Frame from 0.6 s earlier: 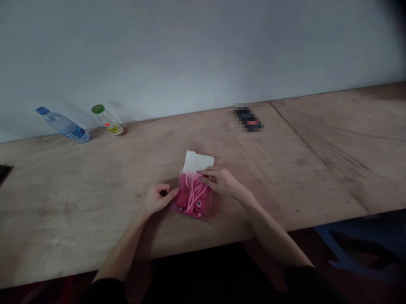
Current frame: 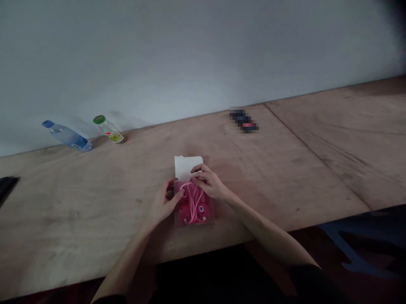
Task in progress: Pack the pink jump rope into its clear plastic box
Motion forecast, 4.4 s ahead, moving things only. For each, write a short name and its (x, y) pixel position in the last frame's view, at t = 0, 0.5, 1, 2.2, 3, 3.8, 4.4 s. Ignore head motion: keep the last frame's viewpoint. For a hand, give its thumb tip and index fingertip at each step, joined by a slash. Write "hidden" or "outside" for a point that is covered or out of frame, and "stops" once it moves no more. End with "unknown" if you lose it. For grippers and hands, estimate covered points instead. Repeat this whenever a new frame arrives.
clear plastic box with pink flap: (193, 197) (183, 171) (177, 150) (179, 155) (181, 156) (181, 156) (176, 159)
pink jump rope: (193, 203) (184, 173) (178, 153) (180, 159) (182, 161) (181, 161) (176, 166)
left hand: (182, 189)/(178, 179) (179, 179)/(168, 167) (173, 156)/(158, 137) (170, 148)/(170, 143) (170, 155)/(165, 146) (174, 156)/(176, 147) (170, 140)/(169, 138)
right hand: (191, 179)/(190, 183) (188, 170)/(206, 136) (193, 130)/(187, 129) (186, 142)/(185, 140) (190, 145)/(183, 138) (189, 149)/(183, 146) (174, 170)/(171, 159)

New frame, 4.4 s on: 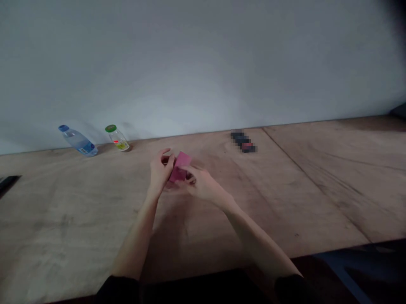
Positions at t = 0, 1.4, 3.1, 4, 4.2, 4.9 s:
clear plastic box with pink flap: (180, 171) (184, 169) (182, 147) (182, 147) (182, 148) (184, 168)
pink jump rope: (179, 178) (184, 167) (181, 144) (181, 144) (182, 144) (183, 162)
left hand: (175, 153)/(174, 151) (177, 184)/(179, 179) (190, 204)/(188, 182) (178, 164)/(175, 158) (178, 163)/(176, 159) (179, 197)/(179, 194)
right hand: (177, 182)/(174, 170) (195, 180)/(189, 181) (191, 202)/(186, 185) (193, 166)/(196, 153) (192, 162)/(194, 152) (195, 196)/(192, 192)

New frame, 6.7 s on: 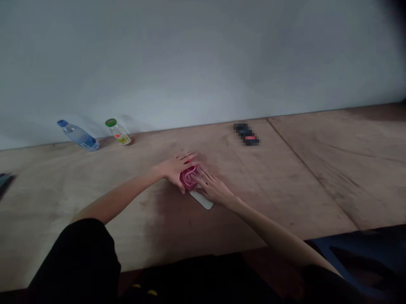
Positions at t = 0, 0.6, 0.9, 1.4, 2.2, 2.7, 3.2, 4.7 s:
clear plastic box with pink flap: (192, 180) (186, 183) (176, 187) (165, 188) (148, 193) (143, 192) (149, 182) (133, 164)
pink jump rope: (190, 176) (182, 180) (173, 186) (161, 188) (147, 189) (163, 190) (173, 187) (191, 185)
left hand: (186, 190)/(200, 163) (179, 198)/(189, 167) (173, 204)/(180, 170) (168, 207)/(170, 174) (170, 203)/(148, 187) (172, 203)/(148, 187) (172, 200)/(152, 180) unknown
right hand: (197, 190)/(191, 175) (188, 194)/(180, 182) (178, 199)/(171, 185) (162, 202)/(160, 192) (161, 206)/(157, 195) (176, 205)/(169, 196) (181, 200)/(178, 192) (199, 194)/(197, 185)

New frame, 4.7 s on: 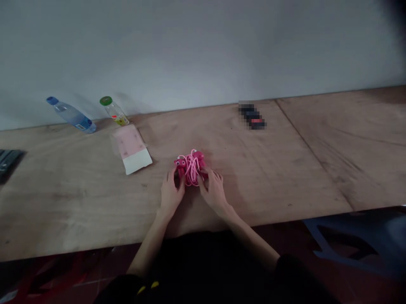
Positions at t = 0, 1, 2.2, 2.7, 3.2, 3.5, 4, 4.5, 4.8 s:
right hand: (200, 177)/(198, 168) (200, 164)/(199, 168) (236, 159)/(234, 160) (210, 165)/(206, 159) (201, 160)/(202, 150) (208, 159)/(208, 153) (208, 162)/(202, 156) (207, 163)/(208, 175) (202, 160)/(205, 174)

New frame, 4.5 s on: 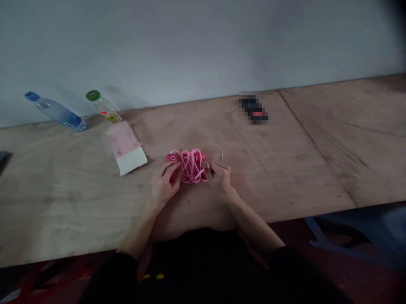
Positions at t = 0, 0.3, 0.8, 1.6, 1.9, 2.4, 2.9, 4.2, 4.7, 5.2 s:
pink jump rope: (192, 166) (190, 164) (190, 163) (186, 161) (187, 161) (187, 164) (187, 163) (184, 156) (186, 157) (187, 168)
thin white twist tie: (221, 155) (221, 155) (221, 155) (221, 155) (224, 155) (229, 153) (216, 156) (206, 176) hidden hidden
left hand: (180, 172)/(181, 164) (193, 181)/(191, 178) (191, 176)/(194, 167) (193, 180)/(191, 168) (190, 178)/(190, 173) (187, 181)/(188, 171) (189, 185)/(191, 172) (179, 167)/(179, 169) (186, 168)/(183, 170) (188, 187)/(182, 174)
right hand: (205, 162)/(207, 175) (200, 158)/(204, 173) (200, 159)/(199, 161) (193, 168)/(191, 173) (213, 163)/(208, 161) (223, 162)/(217, 161) (194, 166)/(188, 169) (207, 178)/(202, 177) (194, 170)/(191, 176) (196, 168)/(192, 172)

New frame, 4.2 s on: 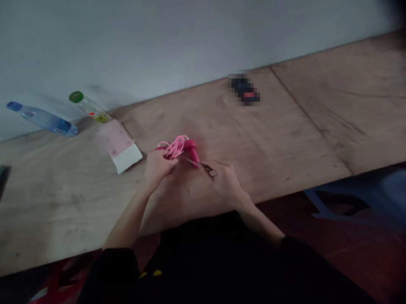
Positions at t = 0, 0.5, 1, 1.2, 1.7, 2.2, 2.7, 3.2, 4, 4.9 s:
pink jump rope: (178, 148) (179, 148) (182, 159) (181, 158) (182, 157) (181, 158) (181, 156) (181, 156) (182, 156) (181, 160)
thin white twist tie: (192, 161) hidden hidden hidden hidden hidden hidden hidden hidden (181, 163)
left hand: (174, 159)/(174, 161) (180, 159)/(178, 161) (185, 177)/(178, 165) (179, 172)/(174, 161) (189, 171)/(186, 166) (189, 174)/(187, 166) (188, 176)/(187, 167) (189, 175)/(187, 164) (188, 176)/(188, 165) (174, 168)/(173, 165)
right hand: (201, 165)/(196, 165) (189, 160)/(186, 166) (191, 158)/(187, 162) (190, 159)/(186, 162) (192, 159)/(189, 162) (189, 159)/(187, 163) (183, 162)/(184, 165) (186, 159)/(188, 166) (190, 163)/(185, 163) (183, 164)/(177, 164)

